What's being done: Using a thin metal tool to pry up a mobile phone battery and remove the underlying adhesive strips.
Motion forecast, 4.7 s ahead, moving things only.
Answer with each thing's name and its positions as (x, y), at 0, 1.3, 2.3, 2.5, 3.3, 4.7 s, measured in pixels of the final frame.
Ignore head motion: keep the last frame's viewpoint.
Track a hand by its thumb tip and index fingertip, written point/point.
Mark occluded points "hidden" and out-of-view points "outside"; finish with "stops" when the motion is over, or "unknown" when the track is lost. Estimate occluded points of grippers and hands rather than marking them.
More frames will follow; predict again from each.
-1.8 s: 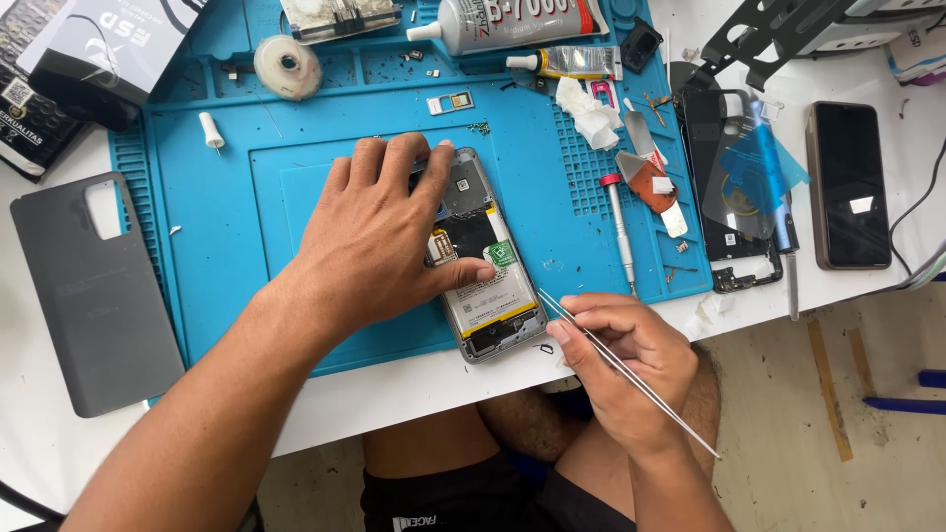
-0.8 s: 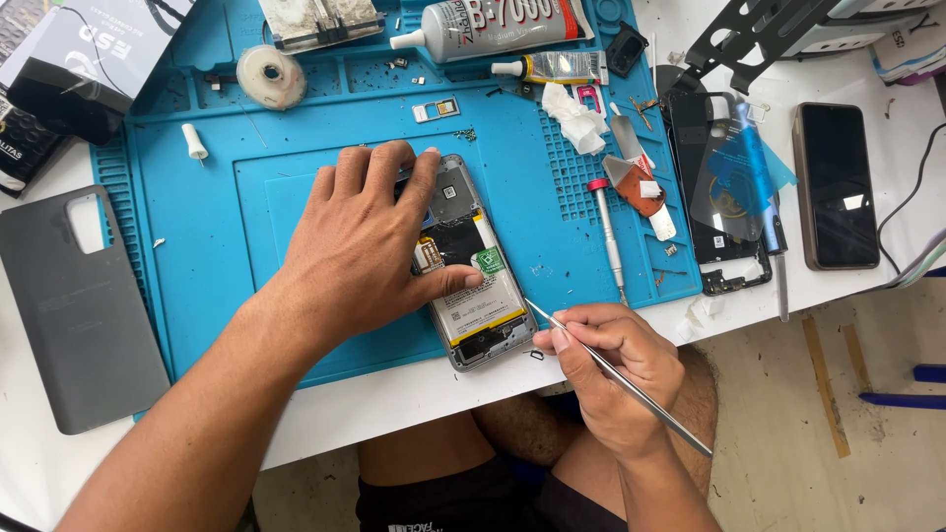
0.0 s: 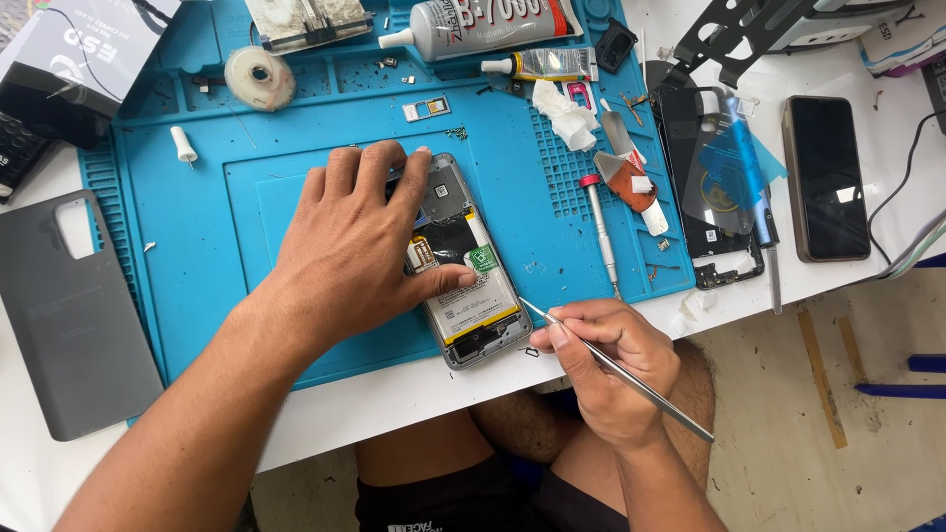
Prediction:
left hand: (474, 283)/(425, 150) (477, 286)/(424, 149) (526, 288)/(504, 285) (517, 278)/(500, 277) (519, 253)/(507, 256) (468, 180)/(466, 212)

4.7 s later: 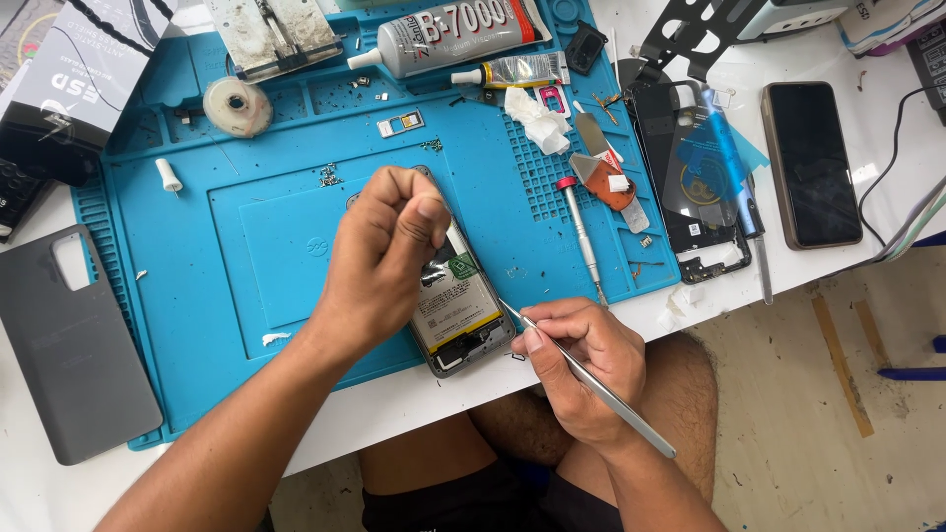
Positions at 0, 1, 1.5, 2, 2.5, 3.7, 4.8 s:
left hand: (434, 194)/(436, 225) (467, 249)/(462, 239) (487, 267)/(472, 269) (472, 232)/(453, 239) (411, 193)/(413, 214) (445, 216)/(435, 193) (464, 248)/(468, 228)

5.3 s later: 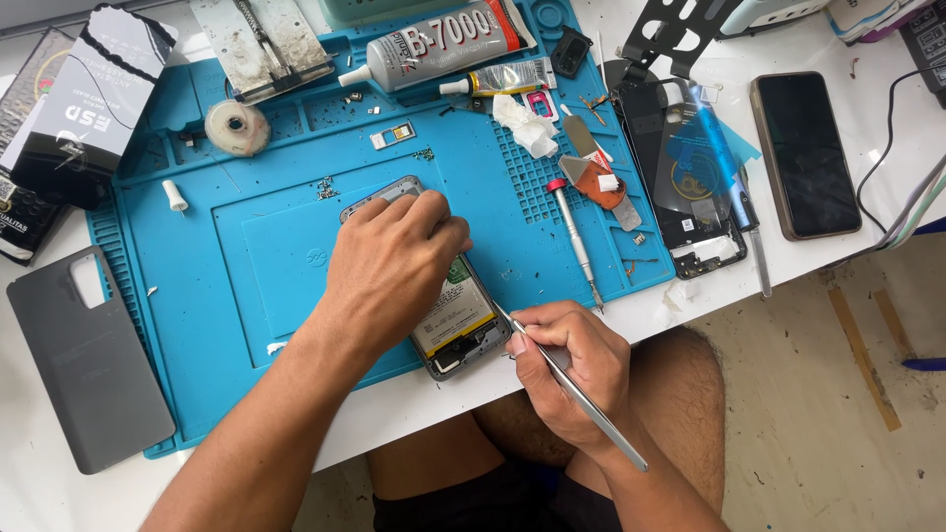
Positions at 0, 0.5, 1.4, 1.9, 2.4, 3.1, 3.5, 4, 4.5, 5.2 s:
thin black adhesive strip: hidden hidden (408, 198) (387, 193) (403, 199) (425, 209) (455, 235) (468, 259) (460, 256) (468, 260)
left hand: (462, 241)/(454, 240) (457, 218)/(438, 228) (377, 170)/(387, 201) (310, 147)/(340, 169) (358, 161)/(367, 178) (395, 187)/(411, 220) (431, 213)/(445, 195) (435, 221)/(432, 232) (443, 206)/(427, 217) (452, 222)/(444, 225)

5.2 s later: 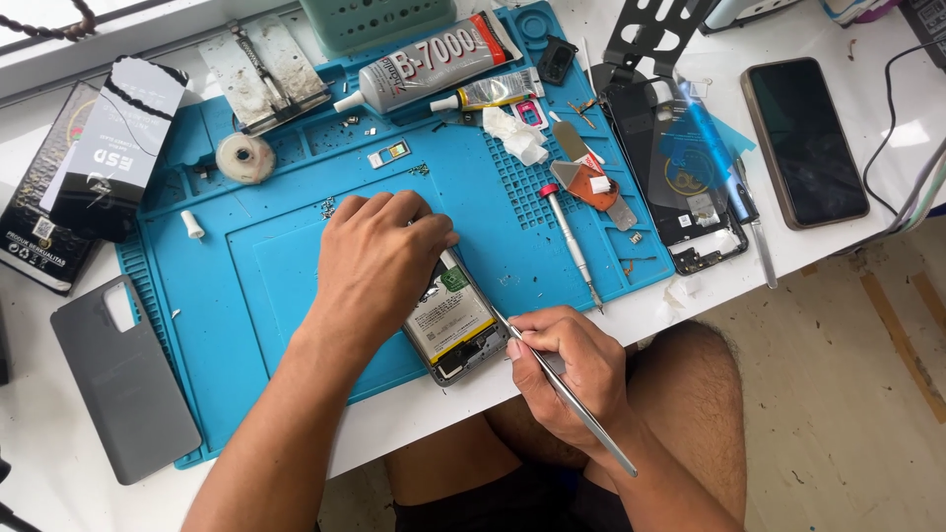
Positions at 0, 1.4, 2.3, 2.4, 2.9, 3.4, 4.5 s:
left hand: (448, 234)/(440, 237) (454, 236)/(438, 228) (361, 207)/(372, 238) (365, 225)/(374, 252) (525, 507)/(541, 497) (577, 510)/(557, 504) (530, 464)/(523, 434)

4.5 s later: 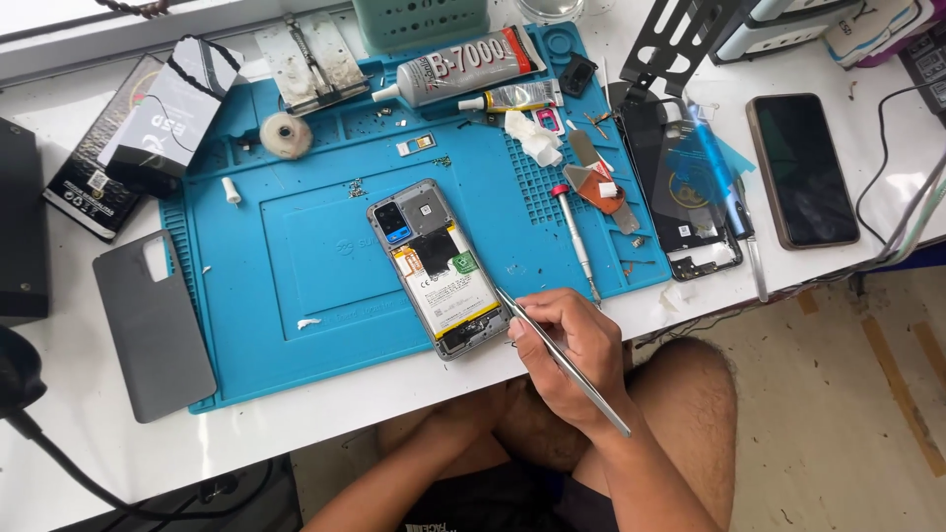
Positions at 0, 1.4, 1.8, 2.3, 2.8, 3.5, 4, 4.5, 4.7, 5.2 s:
metal tweezers: (566, 364) (562, 364) (561, 364) (561, 361) (566, 364) (568, 362) (575, 361) (583, 382) (563, 384) (562, 402)
left hand: (520, 472)/(516, 441) (541, 450)/(523, 394) (503, 472)/(490, 430) (496, 385)/(497, 337) (508, 424)/(503, 368) (450, 253)/(441, 256) (419, 215)/(383, 200) (403, 214)/(353, 274) (426, 231)/(367, 282) (429, 231)/(372, 274)
right hand: (518, 319)/(527, 318) (517, 322)/(527, 317) (513, 328)/(524, 320) (511, 324)/(523, 316) (513, 327)/(526, 317) (518, 326)/(527, 318) (521, 327)/(534, 317) (547, 329)/(543, 302) (526, 334)/(540, 290) (518, 351)/(535, 310)

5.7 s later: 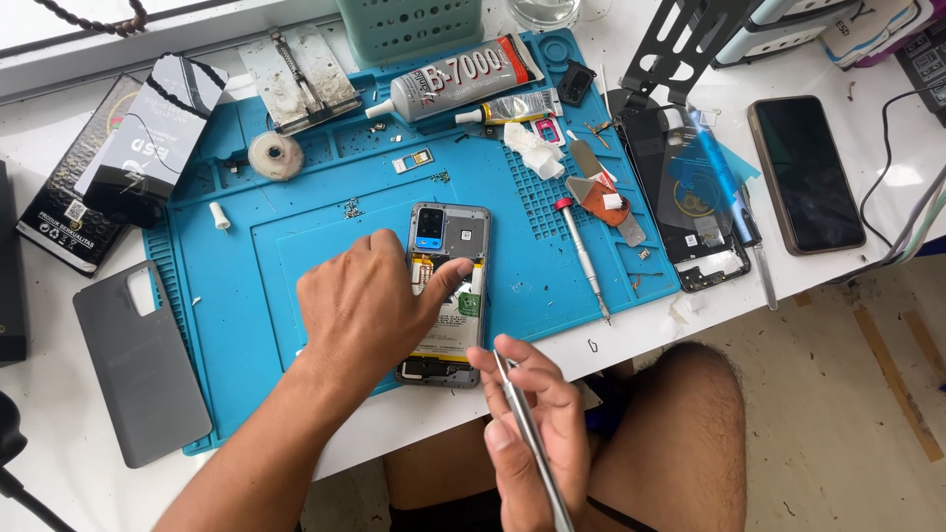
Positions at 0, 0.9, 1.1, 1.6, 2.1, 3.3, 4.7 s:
metal tweezers: (534, 446) (604, 421) (605, 409) (588, 380) (579, 354) (572, 343) (568, 347)
opened phone with exposed battery: (443, 296) (459, 292) (460, 293) (463, 295) (472, 300) stops
left hand: (466, 261)/(389, 277) (502, 327)/(429, 225) (504, 326)/(435, 223) (508, 325)/(439, 226) (523, 322)/(434, 233) (521, 315)/(491, 230) (522, 315)/(492, 231)
right hand: (497, 429)/(511, 382) (564, 374)/(577, 366) (560, 362)/(570, 358) (550, 343)/(552, 331) (543, 308)/(544, 311) (540, 299)/(543, 304) (536, 301)/(542, 310)

